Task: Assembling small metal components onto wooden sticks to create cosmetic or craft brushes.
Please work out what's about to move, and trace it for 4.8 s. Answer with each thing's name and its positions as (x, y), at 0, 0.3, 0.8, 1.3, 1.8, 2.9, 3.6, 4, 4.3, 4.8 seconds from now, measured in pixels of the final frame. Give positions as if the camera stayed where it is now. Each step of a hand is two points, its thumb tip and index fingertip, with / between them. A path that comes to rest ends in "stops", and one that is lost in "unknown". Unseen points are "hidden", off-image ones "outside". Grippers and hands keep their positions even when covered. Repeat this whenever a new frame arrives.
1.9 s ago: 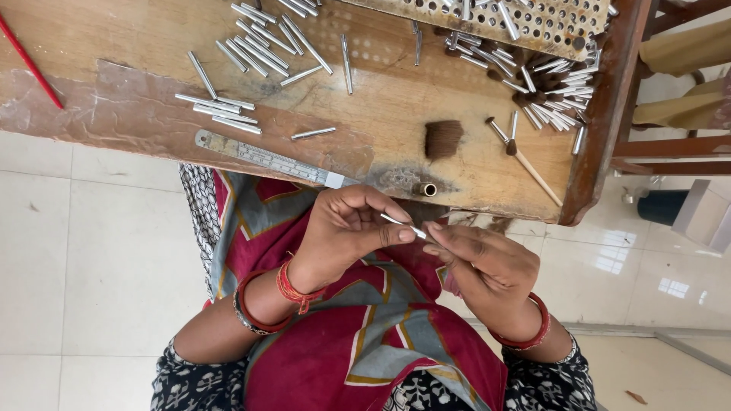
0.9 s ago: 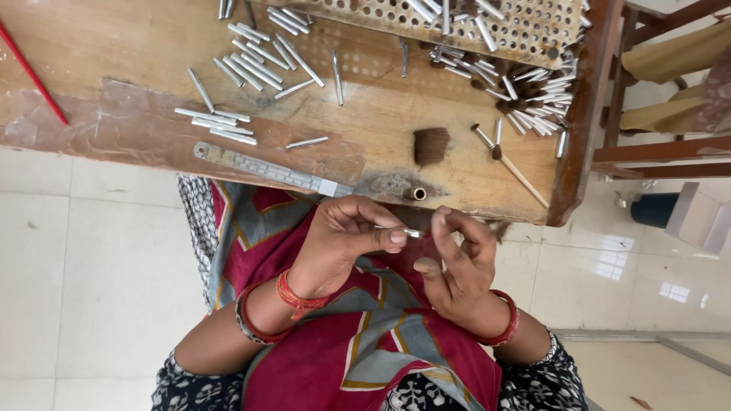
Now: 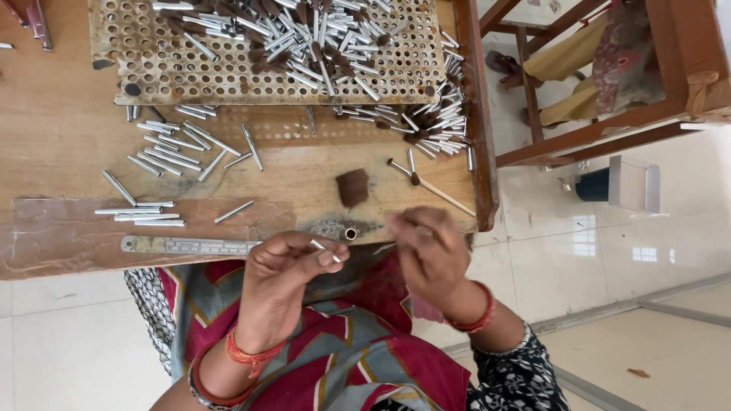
silver metal ferrule with brown bristles: (327, 252) (310, 247) (297, 250) (319, 225) (332, 230) (351, 251) (353, 255) (345, 255) (342, 257) (307, 255)
wooden-handled brush: (444, 196) (434, 207) (416, 226) (394, 249) (377, 253) (417, 180) stops
left hand: (329, 261)/(329, 248) (306, 254)/(304, 239) (297, 256)/(297, 241) (311, 230)/(311, 219) (325, 237)/(321, 226) (352, 259)/(347, 246) (354, 267)/(349, 255) (341, 277)/(327, 260) (314, 291)/(316, 277) (254, 270)/(257, 244)
right hand: (389, 239)/(385, 223) (420, 172)/(407, 158) (417, 187)/(421, 176) (386, 249)/(385, 235) (371, 254)/(360, 233) (360, 252)/(356, 239) (364, 248)/(364, 245) (352, 262)/(354, 254) (347, 265)/(347, 257) (321, 262)/(308, 249)

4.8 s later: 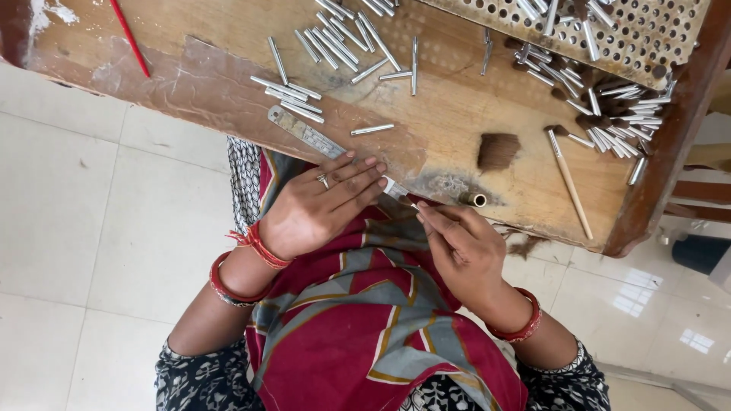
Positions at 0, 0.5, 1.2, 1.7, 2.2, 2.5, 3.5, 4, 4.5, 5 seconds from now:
silver metal ferrule with brown bristles: (416, 207) (410, 206) (544, 162) stops
small tuft of brown bristles: hidden hidden hidden hidden hidden (497, 194) (471, 213) (476, 242) (493, 225) (481, 206)
left hand: (366, 200)/(382, 177) (366, 202)/(384, 178) (495, 150)/(501, 131) (497, 168)/(505, 148) (484, 177)/(499, 154) (485, 179)/(502, 152) (453, 216)/(452, 198) (469, 241)/(466, 241) (460, 218)/(461, 210) (469, 213)/(484, 193)
right hand: (426, 219)/(424, 203) (420, 222)/(414, 205) (540, 196)/(546, 174) (513, 217)/(499, 193) (495, 211)/(494, 197) (498, 209)/(498, 196) (482, 226)/(485, 218) (476, 248)/(485, 236) (501, 234)/(507, 225) (490, 215)/(493, 202)

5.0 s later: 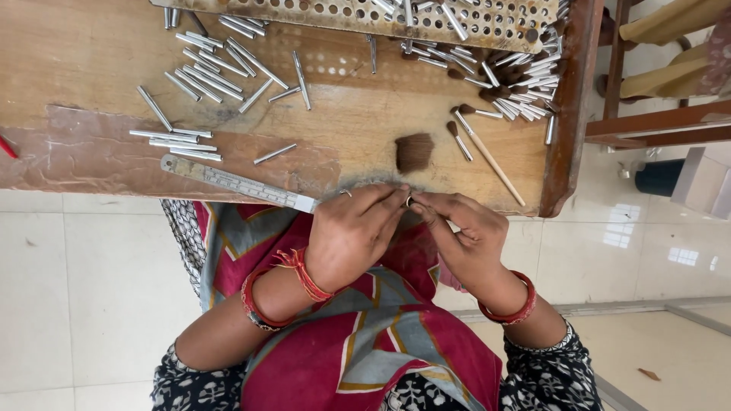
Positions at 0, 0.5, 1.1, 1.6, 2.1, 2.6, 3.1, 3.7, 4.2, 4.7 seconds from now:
small brass cup mould: (408, 202) (407, 206) (406, 202) (392, 204) (390, 203) (394, 203) (407, 195) (397, 188) stops
small tuft of brown bristles: (411, 201) (407, 206) (404, 202) (389, 203) (386, 202) (390, 201) (409, 195) (399, 230) (394, 231) (392, 243)
left hand: (398, 211)/(405, 190) (395, 214)/(406, 166) (384, 213)/(389, 180) (387, 214)/(382, 190) (384, 211)/(378, 193) (375, 210)/(375, 195) (390, 215)/(381, 194) (388, 232)/(398, 235) (387, 231)/(389, 231) (390, 245)/(391, 246)
right hand: (422, 207)/(421, 195) (414, 225)/(417, 196) (402, 208)/(409, 189) (391, 218)/(392, 190) (394, 220)/(393, 195) (390, 214)/(385, 191) (416, 200)/(413, 193) (412, 232)/(409, 223) (423, 240)/(417, 223) (407, 247)/(398, 232)

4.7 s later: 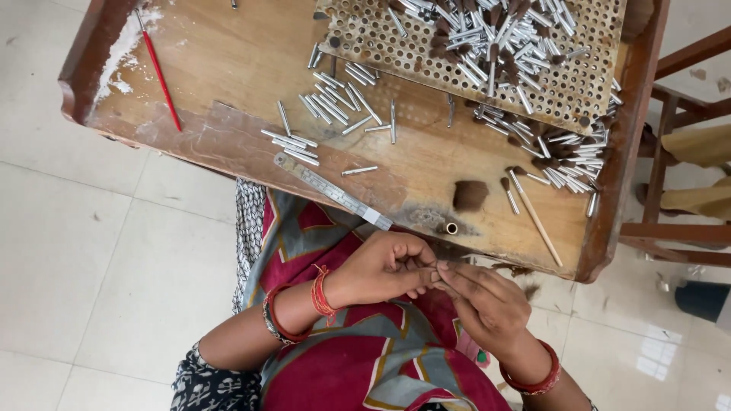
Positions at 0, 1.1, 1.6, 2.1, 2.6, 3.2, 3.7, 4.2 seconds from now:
silver metal ferrule: (378, 128) (444, 260) (451, 268) (444, 252) (445, 254) (443, 258) (443, 254) (443, 247)
small tuft of brown bristles: (436, 274) (453, 267) (455, 274) (449, 260) (454, 263) (459, 268) (459, 260) (453, 260)
left hand: (435, 275)/(434, 278) (437, 258)/(441, 252) (439, 259)/(437, 258) (434, 251)/(429, 244) (433, 254)/(431, 248) (435, 258)/(431, 251) (431, 256)/(427, 247) (435, 257)/(437, 242)
right hand: (448, 282)/(445, 264) (462, 275)/(466, 264) (462, 278)/(464, 268) (457, 268)/(457, 250) (451, 273)/(458, 243) (464, 279)/(465, 255) (443, 283)/(464, 255) (449, 262)/(460, 248)

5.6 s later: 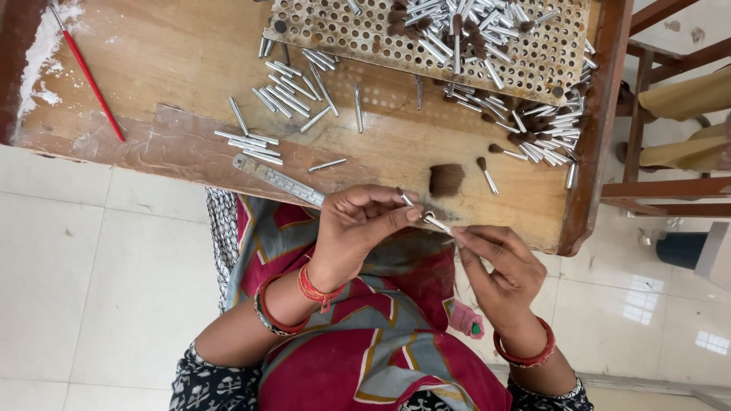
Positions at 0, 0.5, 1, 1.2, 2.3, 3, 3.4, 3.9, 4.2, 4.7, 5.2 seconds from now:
silver metal ferrule: (409, 202) (430, 229) (429, 237) (431, 239) (375, 234) (382, 238) (504, 171) (505, 162) stops
wooden-handled brush: (466, 240) (526, 197) stops
steel ruler: (290, 186) (290, 186) (290, 186) (290, 186) (294, 190) (297, 195) (308, 182) stops
small tuft of brown bristles: (419, 212) (438, 223) (432, 234) (433, 236) (364, 229) (369, 232) (493, 156) (495, 146) stops
left hand: (407, 215)/(406, 203) (423, 244)/(425, 228) (424, 254)/(425, 239) (425, 256)/(426, 240) (323, 231)/(335, 209) (336, 231)/(335, 212) (412, 185)/(414, 164) (446, 187)/(452, 176) (450, 189)/(458, 167) (445, 199)/(454, 172) (448, 183)/(459, 150)
right hand: (465, 239)/(466, 227) (459, 237)/(462, 219) (437, 242)/(439, 235) (442, 241)/(442, 235) (390, 245)/(382, 230) (403, 249)/(393, 233) (515, 189)/(512, 168) (475, 222)/(453, 201) (472, 228)/(453, 211) (457, 221)/(456, 212) (456, 227)/(455, 218)

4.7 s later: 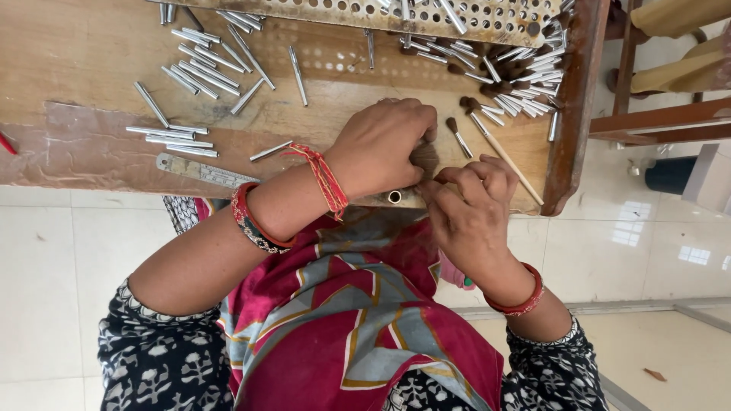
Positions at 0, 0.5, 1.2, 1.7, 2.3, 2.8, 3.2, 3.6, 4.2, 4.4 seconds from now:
small brass cup mould: (394, 196) (394, 196) (394, 196) (394, 196) (394, 196) (400, 204) (399, 207) (399, 211) (402, 202) (399, 203)
small tuft of brown bristles: (421, 185) (415, 189) (391, 204) (399, 233) (407, 230) (403, 202) (400, 206) (400, 210) (402, 202) (399, 203)
left hand: (413, 170)/(420, 138) (414, 152)/(421, 113) (361, 215)/(353, 198) (392, 240)/(392, 236) (377, 232)/(375, 227) (389, 211)/(397, 188) (386, 216)/(395, 179) (388, 223)/(392, 163) (384, 223)/(378, 190) (392, 224)/(380, 194)
right hand: (429, 193)/(426, 184) (428, 200)/(425, 192) (416, 213)/(411, 205) (410, 240)/(405, 230) (419, 234)/(414, 226) (417, 207)/(413, 196) (408, 221)/(412, 187) (404, 224)/(412, 191) (401, 206)/(400, 187) (404, 209)/(401, 188)

